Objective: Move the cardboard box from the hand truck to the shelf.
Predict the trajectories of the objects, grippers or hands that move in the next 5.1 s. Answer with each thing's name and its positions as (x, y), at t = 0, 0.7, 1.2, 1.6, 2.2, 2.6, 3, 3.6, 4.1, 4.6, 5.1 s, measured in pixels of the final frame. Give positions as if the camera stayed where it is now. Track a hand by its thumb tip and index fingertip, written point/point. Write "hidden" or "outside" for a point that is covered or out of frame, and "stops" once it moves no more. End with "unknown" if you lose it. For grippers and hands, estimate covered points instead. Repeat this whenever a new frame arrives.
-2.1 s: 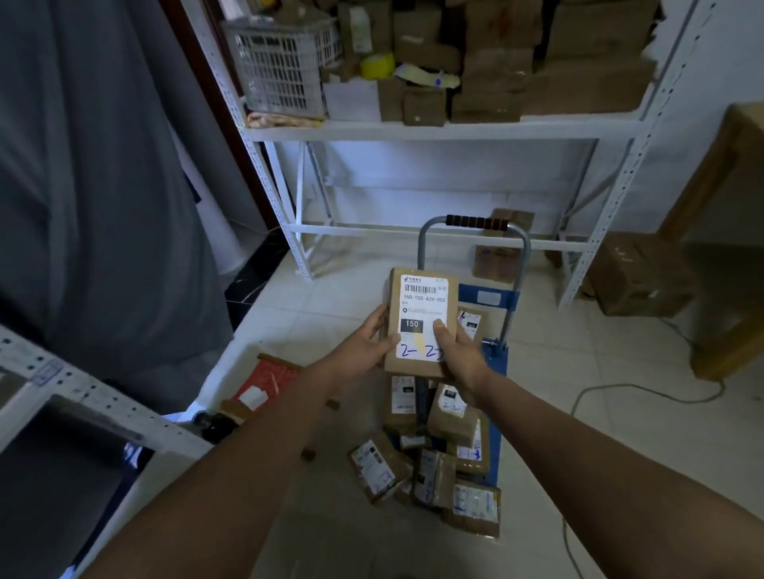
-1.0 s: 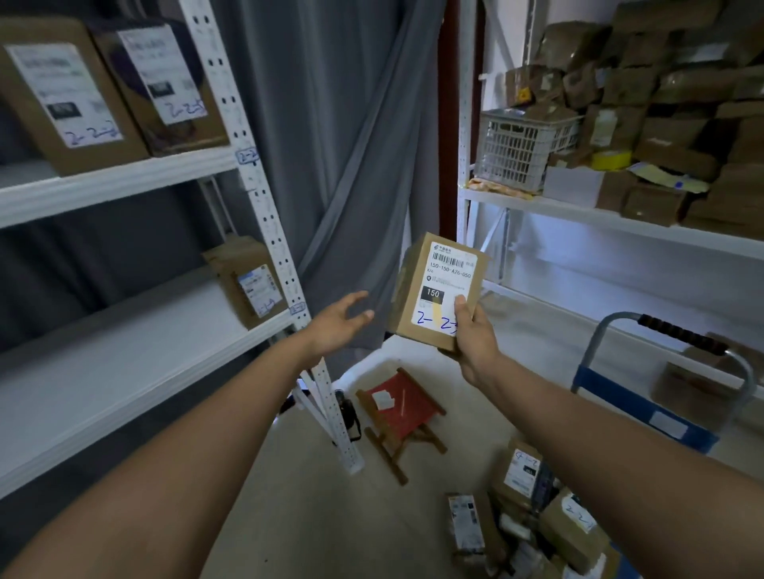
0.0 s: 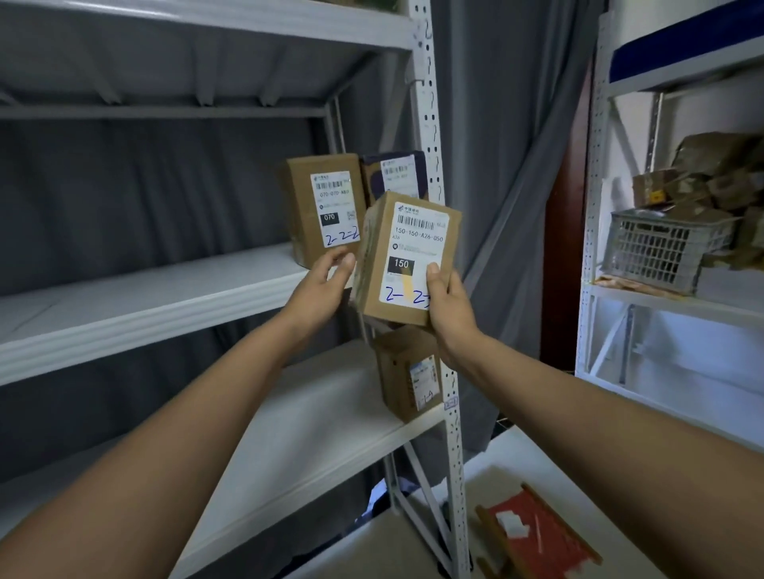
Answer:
small cardboard box labeled 2-2-3: (408, 260) (287, 230) (213, 224) (249, 227) (267, 234) (268, 230) (268, 236) stops
left hand: (353, 254)/(356, 249) (285, 240)/(259, 222) (206, 230)/(185, 220) (245, 231)/(208, 221) (267, 239)/(238, 225) (255, 238)/(221, 220) (289, 306)/(278, 272) (439, 480)/(437, 437) (641, 571)/(636, 538) outside outside
right hand: (428, 265)/(424, 264) (310, 233)/(309, 221) (278, 232)/(296, 199) (304, 262)/(314, 219) (321, 271)/(326, 234) (318, 282)/(324, 245) (332, 345)/(343, 307) (475, 492)/(483, 449) outside/(761, 558) outside outside

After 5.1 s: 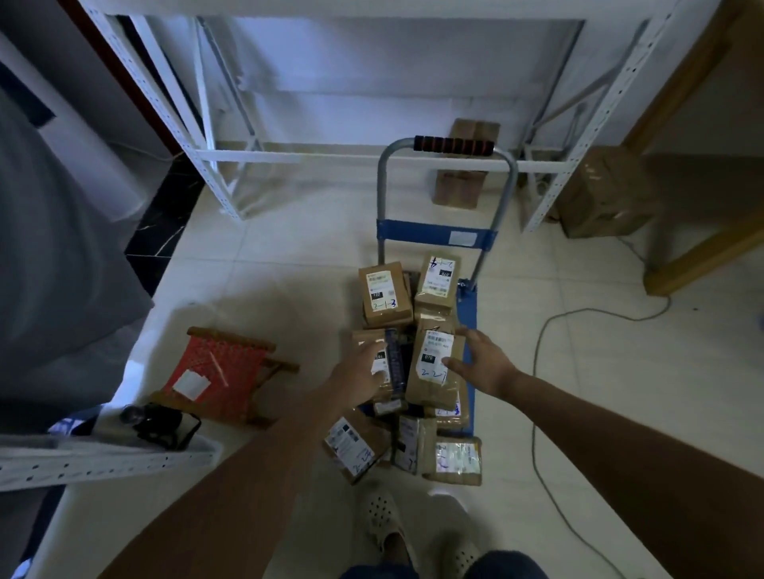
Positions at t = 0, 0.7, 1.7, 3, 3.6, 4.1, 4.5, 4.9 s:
tall taped cardboard box labeled 2-2-7: (434, 362) (436, 364) (441, 371) (346, 260) outside hidden hidden hidden
left hand: (384, 372)/(383, 342) (419, 373)/(417, 356) (422, 378)/(414, 355) (278, 336)/(261, 296) outside unknown
right hand: (444, 361)/(454, 330) (449, 363)/(462, 354) (449, 377)/(458, 381) (379, 292)/(387, 278) outside/(23, 398) unknown

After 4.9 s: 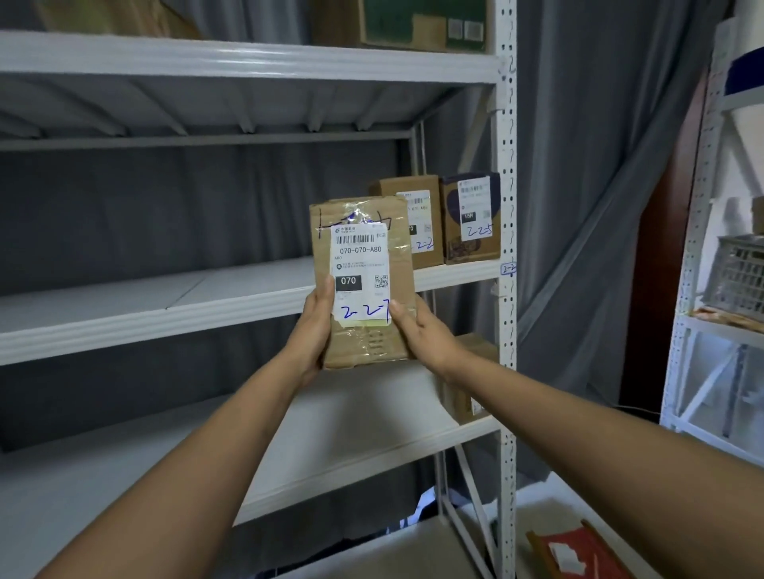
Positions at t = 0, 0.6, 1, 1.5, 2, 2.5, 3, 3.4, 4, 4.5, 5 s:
tall taped cardboard box labeled 2-2-7: (364, 281) (291, 227) (270, 230) (282, 228) (288, 229) (291, 228) (287, 226) (287, 226) hidden hidden hidden
left hand: (339, 272)/(353, 283) (263, 213)/(250, 231) (239, 213)/(223, 232) (276, 234)/(242, 225) (286, 252)/(252, 234) (283, 249)/(253, 232) (298, 279)/(286, 250) (383, 385)/(388, 355) (570, 521)/(573, 483) outside outside
right hand: (388, 300)/(394, 291) (358, 251)/(370, 224) (342, 260)/(346, 221) (338, 272)/(343, 235) (337, 274)/(344, 238) (339, 280)/(346, 247) (353, 320)/(361, 287) (410, 401)/(425, 366) (623, 575)/(640, 534) outside outside

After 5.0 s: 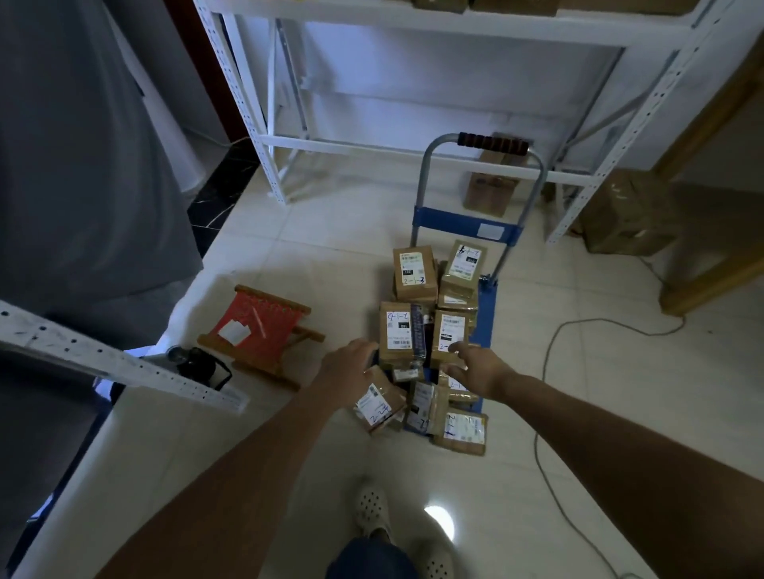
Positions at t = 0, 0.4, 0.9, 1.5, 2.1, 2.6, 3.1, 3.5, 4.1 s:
small taped cardboard box labeled 2-1-7: (426, 407) (426, 407) (426, 407) (427, 408) (444, 394) (463, 342) (428, 298) (287, 334) outside
left hand: (372, 363)/(376, 337) (376, 355)/(385, 336) (405, 393)/(410, 376) (416, 396)/(422, 380) (416, 393)/(421, 374) (418, 337)/(424, 309) (384, 295)/(362, 246) (261, 340)/(242, 288) outside
right hand: (445, 365)/(451, 347) (433, 356)/(445, 340) (434, 391)/(452, 377) (422, 396)/(447, 382) (445, 383)/(469, 368) (465, 328)/(499, 303) (431, 278)/(473, 220) (280, 317)/(317, 226) outside

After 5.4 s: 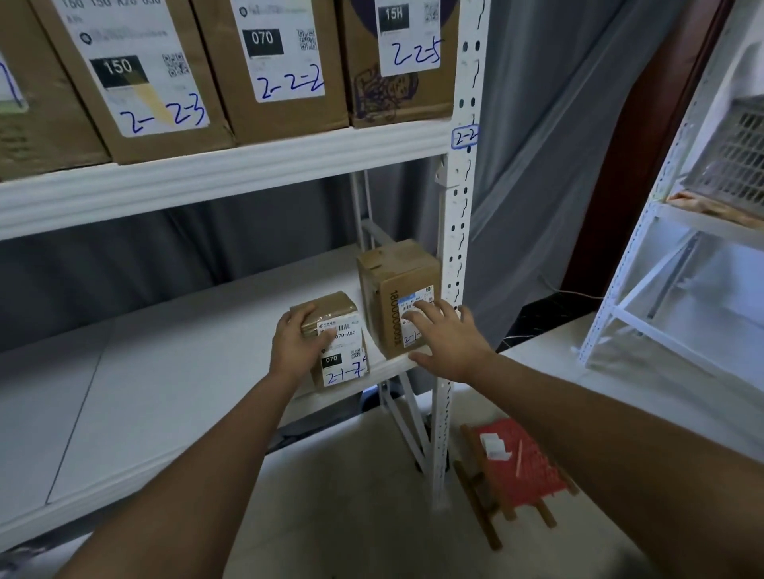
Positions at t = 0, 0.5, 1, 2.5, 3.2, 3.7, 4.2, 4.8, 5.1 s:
small taped cardboard box labeled 2-1-7: (332, 341) (348, 333) stops
left hand: (333, 330)/(316, 306) (352, 334)/(334, 305) (324, 355)/(309, 325) outside outside outside outside outside outside/(608, 574)
right hand: (410, 350)/(406, 309) (402, 364)/(403, 327) (389, 400)/(400, 394) outside outside outside outside outside outside

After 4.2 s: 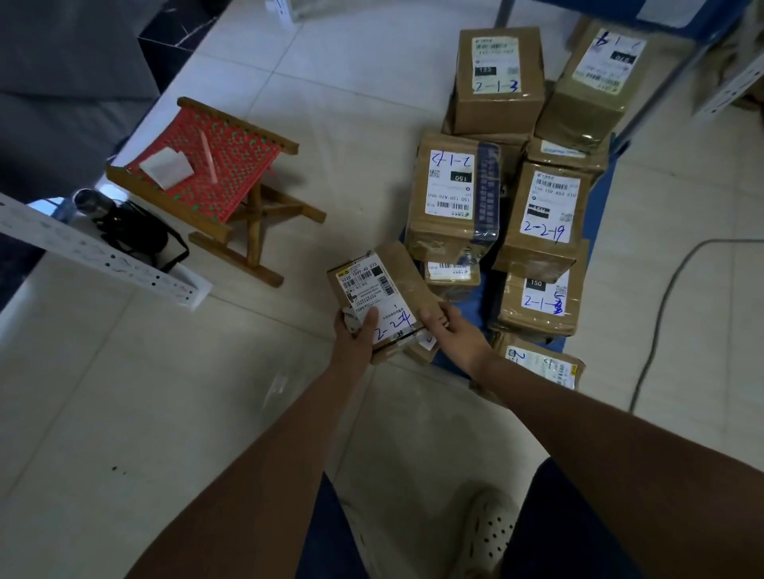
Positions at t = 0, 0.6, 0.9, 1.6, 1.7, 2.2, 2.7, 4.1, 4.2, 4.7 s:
cardboard box labeled 2-2-4: (384, 298) (315, 233) outside hidden hidden hidden hidden hidden hidden hidden
left hand: (384, 305)/(356, 309) (313, 256)/(288, 256) (57, 65)/(106, 106) unknown
right hand: (423, 309)/(436, 301) (377, 231)/(400, 258) outside/(302, 122) unknown

